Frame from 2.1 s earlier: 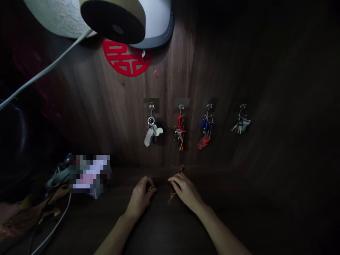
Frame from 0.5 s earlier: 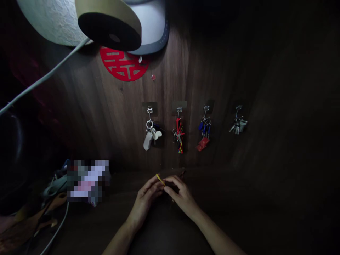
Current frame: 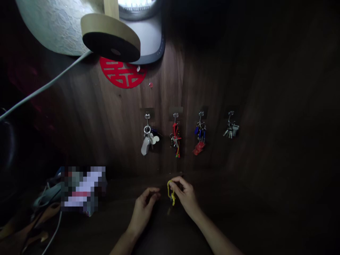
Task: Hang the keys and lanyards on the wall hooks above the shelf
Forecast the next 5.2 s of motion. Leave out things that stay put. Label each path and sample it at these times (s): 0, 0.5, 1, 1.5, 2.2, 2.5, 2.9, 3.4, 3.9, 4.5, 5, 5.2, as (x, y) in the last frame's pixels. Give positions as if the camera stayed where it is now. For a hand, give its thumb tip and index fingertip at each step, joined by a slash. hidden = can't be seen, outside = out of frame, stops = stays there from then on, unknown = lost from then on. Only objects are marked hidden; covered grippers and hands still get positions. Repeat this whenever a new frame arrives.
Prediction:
key with yellow cord: (171, 193) (179, 154) (178, 132) (174, 135) stops
brown lanyard with brass key: (171, 206) (171, 206) (171, 206) (171, 206) (171, 206) (171, 206) (177, 198) (164, 196) (158, 200) (162, 213) (167, 199) (167, 197)
left hand: (158, 194)/(160, 191) (159, 198)/(162, 198) (159, 198)/(162, 199) (159, 198)/(162, 199) (160, 200)/(163, 201) (161, 201)/(165, 202) (161, 202)/(165, 203) (161, 198)/(165, 195) (157, 192)/(161, 192) (165, 199)/(168, 215) (154, 188)/(154, 208) (153, 187)/(155, 203)
right hand: (170, 182)/(170, 186) (177, 143)/(179, 148) (175, 120)/(178, 125) (177, 131)/(177, 129) (185, 166)/(183, 160) (187, 182)/(183, 179) (179, 190)/(179, 191) (168, 199)/(163, 196) (165, 205)/(158, 202) (165, 202)/(163, 204) (174, 187)/(175, 195) (175, 185)/(176, 192)

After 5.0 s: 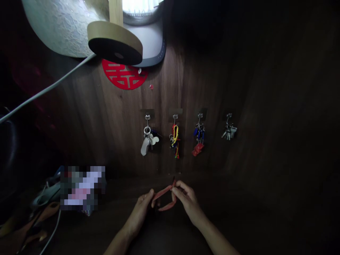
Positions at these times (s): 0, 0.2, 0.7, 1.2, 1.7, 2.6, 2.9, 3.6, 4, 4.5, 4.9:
brown lanyard with brass key: (166, 198) (166, 195) (169, 193) (174, 186) (180, 144) (180, 142) (178, 140) (182, 143) stops
left hand: (154, 188)/(153, 207) (152, 187)/(154, 203) (152, 189)/(162, 196) (160, 196)/(161, 195) (161, 198)/(163, 198) (160, 197)/(162, 197) (161, 198)/(163, 198) (165, 203)/(166, 204) (169, 210)/(168, 221) (141, 206)/(145, 184) (132, 197)/(132, 172)
right hand: (173, 186)/(174, 195) (174, 184)/(175, 192) (179, 179)/(179, 184) (176, 170)/(177, 175) (179, 132)/(180, 135) (177, 128)/(178, 129) (178, 143)/(179, 138) (182, 182)/(180, 179) (179, 195)/(177, 197) (219, 186)/(213, 174) (216, 187)/(212, 172)

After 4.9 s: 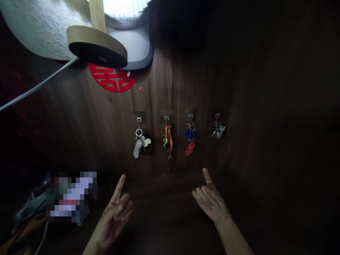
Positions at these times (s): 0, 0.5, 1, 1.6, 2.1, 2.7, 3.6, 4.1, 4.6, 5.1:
key with yellow cord: (166, 135) (166, 135) (166, 135) (166, 135) hidden hidden (169, 131) (170, 131) (163, 174) hidden
brown lanyard with brass key: (171, 142) (171, 142) (171, 142) (171, 142) (171, 142) (171, 142) (173, 144) (171, 147) (154, 194) hidden
key bunch with pale tags: (141, 143) (141, 143) (141, 143) (139, 136) (135, 136) (135, 137) (113, 204) stops
key bunch with red cords: (166, 142) (166, 142) (166, 142) (166, 142) hidden hidden (169, 135) (170, 136) (162, 180) hidden
left hand: (122, 201)/(124, 176) (127, 195)/(134, 190) (136, 182)/(135, 174) (150, 131)/(139, 133) (147, 136)/(141, 134) (148, 128)/(146, 130) (175, 134)/(169, 136) (179, 133)/(173, 139) (170, 177)/(167, 177) (202, 130)/(193, 130)
right hand: (206, 185)/(202, 170) (181, 185)/(180, 193) (167, 208)/(167, 215) (173, 216)/(169, 219) (155, 128)/(145, 123) (152, 125)/(143, 121) (175, 144)/(168, 140) (181, 124)/(169, 118) (205, 125)/(196, 117) (199, 143)/(191, 138)

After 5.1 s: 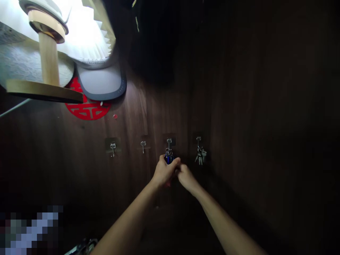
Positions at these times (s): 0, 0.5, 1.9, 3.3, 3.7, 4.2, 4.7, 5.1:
key with yellow cord: hidden hidden (125, 240) (125, 240) (125, 240) (125, 240) (125, 240) outside
key bunch with blue fobs and red tag: (168, 162) (172, 159) hidden hidden (149, 225) stops
silver key bunch with yellow tag: (201, 156) (201, 156) (202, 153) (202, 156) (177, 220) (163, 238) stops
left hand: (177, 158)/(170, 156) (180, 160)/(175, 162) (212, 152)/(211, 154) (211, 164)/(209, 165) (182, 227)/(177, 218) (147, 247)/(151, 239) outside outside
right hand: (175, 172)/(167, 165) (185, 151)/(172, 142) (215, 159)/(207, 154) (211, 144)/(200, 142) (210, 150)/(200, 142) (199, 153)/(200, 156) (183, 181)/(182, 179) (158, 232)/(154, 237)

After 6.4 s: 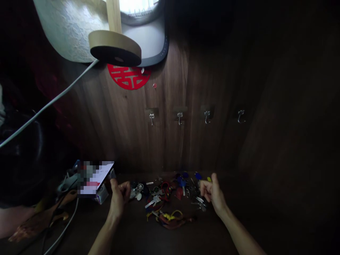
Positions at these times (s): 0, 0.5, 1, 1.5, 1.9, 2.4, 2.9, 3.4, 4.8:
key bunch with pale tags: (136, 192) (136, 192) (130, 198) (134, 193) (138, 201) (139, 203) (128, 202) stops
black-headed key on ring: hidden hidden hidden hidden (151, 198) (151, 198) (151, 198) (165, 193) (182, 137)
left hand: (114, 179)/(126, 198) (136, 181)/(137, 180) (145, 191)/(144, 201) (149, 196)/(148, 205) (131, 189)/(133, 182) (137, 192)/(137, 190) (141, 185)/(141, 179) (167, 189)/(167, 190) (157, 192)/(161, 191)
right hand: (211, 175)/(202, 196) (194, 180)/(190, 184) (183, 195)/(175, 187) (173, 202)/(166, 198) (180, 192)/(176, 192) (184, 189)/(180, 189) (182, 189)/(176, 190) (170, 197)/(166, 196) (180, 125)/(179, 129)

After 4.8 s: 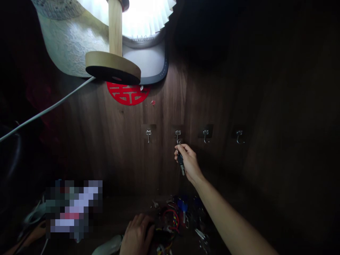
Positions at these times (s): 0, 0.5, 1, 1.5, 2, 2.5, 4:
black car key fob: (164, 237) (164, 237) (164, 237) (164, 237) (164, 237) (158, 235) (162, 227)
left hand: (150, 225)/(154, 224) (150, 226)/(154, 225) (150, 225)/(154, 225) (144, 222)/(150, 216) (129, 219)/(137, 214) (148, 241)/(147, 233) (154, 227)/(151, 208)
right hand: (178, 145)/(177, 149) (180, 153)/(176, 154) (179, 181)/(174, 182) (174, 214)/(170, 217) (175, 217)/(169, 220) (178, 214)/(172, 215) (162, 232)/(159, 224)

